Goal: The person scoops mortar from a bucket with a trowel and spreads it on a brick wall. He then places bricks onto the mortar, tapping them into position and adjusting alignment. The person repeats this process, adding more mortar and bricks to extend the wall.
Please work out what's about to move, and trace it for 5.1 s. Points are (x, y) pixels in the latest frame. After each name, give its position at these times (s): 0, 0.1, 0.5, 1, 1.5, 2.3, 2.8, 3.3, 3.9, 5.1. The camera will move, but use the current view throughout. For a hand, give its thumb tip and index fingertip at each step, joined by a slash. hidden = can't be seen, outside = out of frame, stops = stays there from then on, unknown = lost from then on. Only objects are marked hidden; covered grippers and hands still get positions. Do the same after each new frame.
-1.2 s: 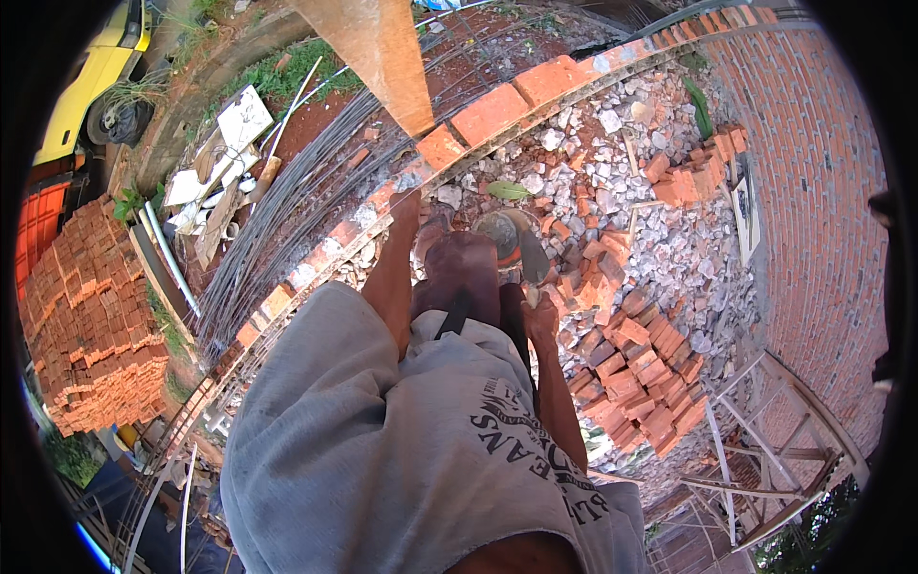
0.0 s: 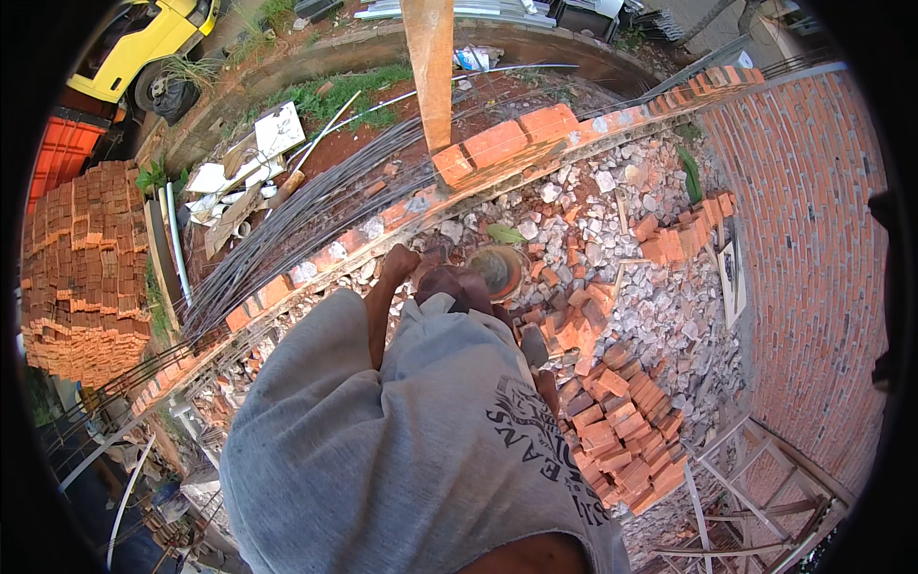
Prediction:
metal trowel with wooden handle: (535, 350) (531, 363) (520, 369) (481, 318) (481, 286) (482, 292) (470, 281) (485, 269) (482, 295) (521, 268)
left hand: (414, 260)/(408, 264) (417, 255)/(412, 258) (421, 249)/(415, 249) (407, 290)/(389, 280) (397, 301)/(380, 285) (397, 295)/(382, 280) (393, 293)/(382, 280) (392, 295)/(382, 280) (392, 297)/(382, 285) (379, 294)/(364, 295)
right hand: (527, 374)/(534, 376) (524, 381)/(531, 383) (506, 388)/(513, 391) (474, 335)/(478, 335) (476, 299)/(478, 301) (471, 295)/(468, 300) (458, 283)/(459, 286) (487, 282)/(485, 270) (466, 300)/(463, 304) (503, 298)/(516, 292)

